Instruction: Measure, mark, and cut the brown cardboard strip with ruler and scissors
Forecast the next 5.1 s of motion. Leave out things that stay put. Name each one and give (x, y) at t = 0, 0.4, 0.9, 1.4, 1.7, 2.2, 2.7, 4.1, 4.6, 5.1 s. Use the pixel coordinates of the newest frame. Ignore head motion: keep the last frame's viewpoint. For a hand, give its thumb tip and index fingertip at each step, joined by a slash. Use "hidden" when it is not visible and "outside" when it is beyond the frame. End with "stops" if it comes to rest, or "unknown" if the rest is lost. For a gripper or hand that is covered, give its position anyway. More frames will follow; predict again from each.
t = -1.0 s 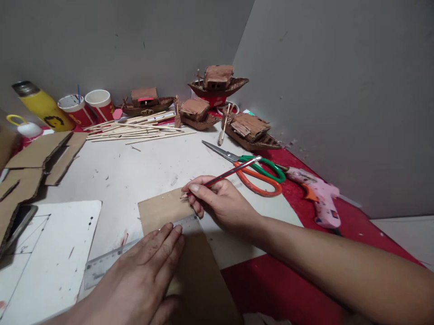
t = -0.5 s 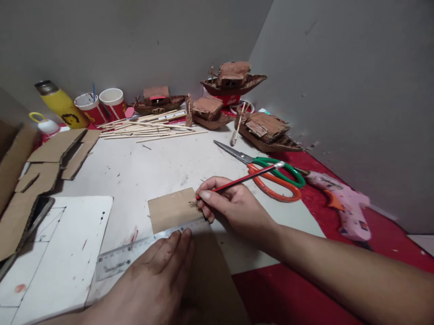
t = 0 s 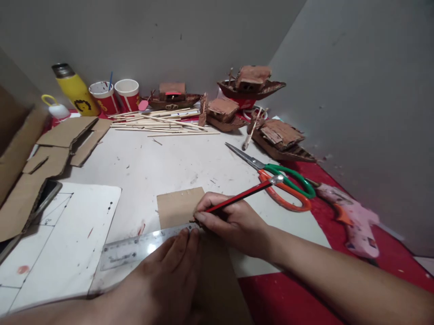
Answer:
red and black pencil: (237, 198) (235, 201) (234, 204) (234, 205) (234, 205) (236, 208) (237, 209) (260, 239) (268, 244) (280, 240)
clear plastic ruler: (151, 245) (150, 247) (150, 247) (149, 248) (150, 248) (149, 251) (148, 254) (180, 245) (176, 248) (188, 247)
left hand: (206, 307)/(201, 246) (207, 304)/(203, 246) (210, 303)/(202, 247) (208, 301)/(203, 247) (212, 303)/(202, 246) (211, 300)/(202, 250) (210, 298)/(204, 253) (155, 271)/(153, 252) (152, 278)/(156, 251) (169, 285)/(165, 246)
right hand: (198, 214)/(199, 222) (194, 218)/(196, 225) (193, 218)/(194, 226) (191, 219)/(192, 227) (191, 219)/(192, 227) (192, 219)/(193, 227) (193, 222)/(193, 230) (219, 222)/(205, 214) (231, 222)/(216, 210) (226, 238)/(213, 207)

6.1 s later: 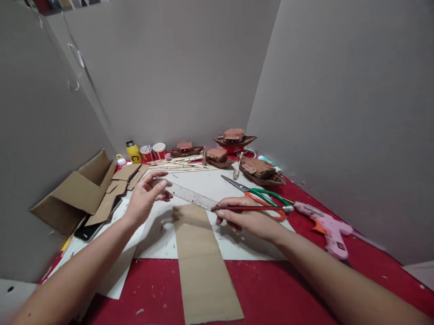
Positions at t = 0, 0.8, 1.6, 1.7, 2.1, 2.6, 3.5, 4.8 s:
red and black pencil: (252, 209) (289, 194) (271, 202) (272, 206) (275, 212) (270, 210) (271, 211) (239, 230)
clear plastic ruler: (193, 197) (214, 192) (225, 200) (226, 201) (227, 204) (231, 203) (229, 205) (230, 209)
left hand: (170, 182)/(168, 176) (193, 209)/(190, 212) (201, 207)/(200, 213) (202, 207)/(203, 212) (204, 209)/(204, 213) (206, 210)/(206, 211) (204, 210)/(207, 211) (204, 213)/(207, 215)
right hand: (214, 212)/(212, 215) (252, 173)/(255, 174) (240, 197)/(230, 193) (235, 200)/(229, 197) (232, 206)/(230, 203) (230, 203)/(229, 204) (229, 205)/(228, 204) (210, 222)/(207, 225)

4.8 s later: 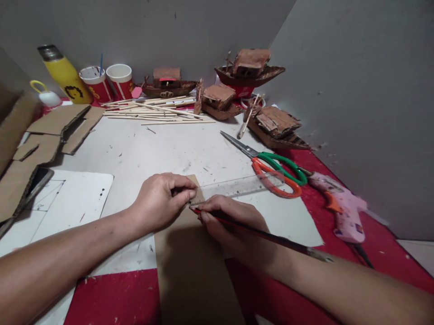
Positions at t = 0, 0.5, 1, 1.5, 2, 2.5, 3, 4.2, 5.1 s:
red and black pencil: (258, 233) (251, 233) (249, 247) (250, 250) (251, 244) (253, 240) (251, 233) (279, 232) (286, 245)
clear plastic ruler: (234, 188) (235, 188) (234, 188) (233, 188) (228, 183) (221, 173) (221, 172) (220, 154) (199, 194)
left hand: (191, 193)/(196, 195) (192, 193)/(197, 194) (190, 193)/(196, 195) (190, 193)/(197, 195) (192, 189)/(195, 194) (190, 183)/(192, 187) (191, 183)/(191, 187) (182, 170)/(179, 172) (159, 200)/(158, 201)
right hand: (205, 215)/(199, 218) (202, 214)/(198, 219) (200, 216)/(197, 224) (200, 217)/(200, 227) (201, 215)/(199, 223) (202, 215)/(199, 220) (202, 213)/(198, 218) (212, 206)/(206, 202) (208, 237)/(211, 249)

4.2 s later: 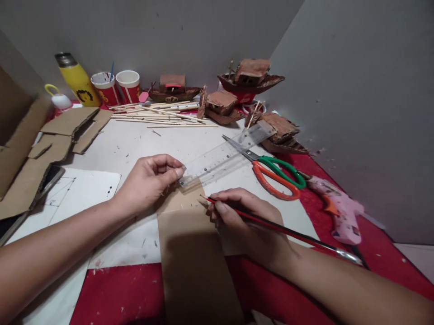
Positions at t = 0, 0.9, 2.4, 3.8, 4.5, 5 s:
red and black pencil: (278, 228) (284, 239) (255, 223) (225, 228) stops
clear plastic ruler: (224, 155) (203, 193) (195, 194) (190, 193) stops
left hand: (187, 170)/(184, 172) (165, 197)/(163, 198) (163, 198)/(163, 203) stops
right hand: (215, 204)/(210, 201) (211, 233)/(214, 244) (191, 217)/(189, 222) (185, 214)/(178, 219) stops

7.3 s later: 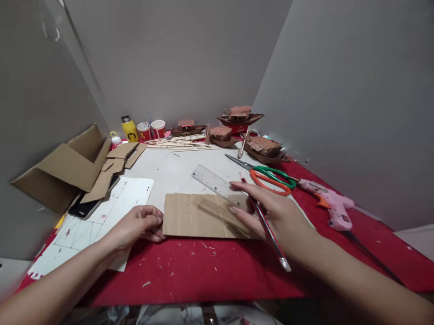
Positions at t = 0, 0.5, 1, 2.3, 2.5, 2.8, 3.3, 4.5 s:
red and black pencil: (264, 222) (233, 208) (256, 224) (221, 209) (220, 207) (224, 208) (222, 214) (219, 215)
clear plastic ruler: (220, 186) (195, 190) (193, 203) (192, 217) (193, 214) (195, 215) (196, 220) (195, 220)
brown cardboard strip: (212, 216) (216, 225) stops
left hand: (167, 221)/(161, 220) (181, 190)/(180, 185) (168, 198)/(174, 201) (171, 229)/(181, 221) (168, 229)/(179, 218) (165, 226)/(177, 215) (186, 253)/(180, 217) (187, 258)/(184, 222)
right hand: (233, 207)/(229, 187) (211, 201)/(202, 186) (232, 209)/(215, 209) (221, 225)/(210, 220) (221, 218)/(212, 220) (223, 223)/(213, 219) (222, 227)/(210, 223) (219, 224)/(210, 224)

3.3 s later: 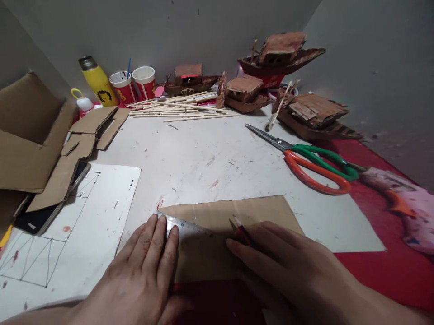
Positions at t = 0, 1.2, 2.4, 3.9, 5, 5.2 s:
left hand: (186, 291)/(177, 231) (188, 296)/(182, 237) (188, 297)/(187, 241) (183, 293)/(186, 239) (180, 296)/(190, 242) (181, 291)/(190, 242)

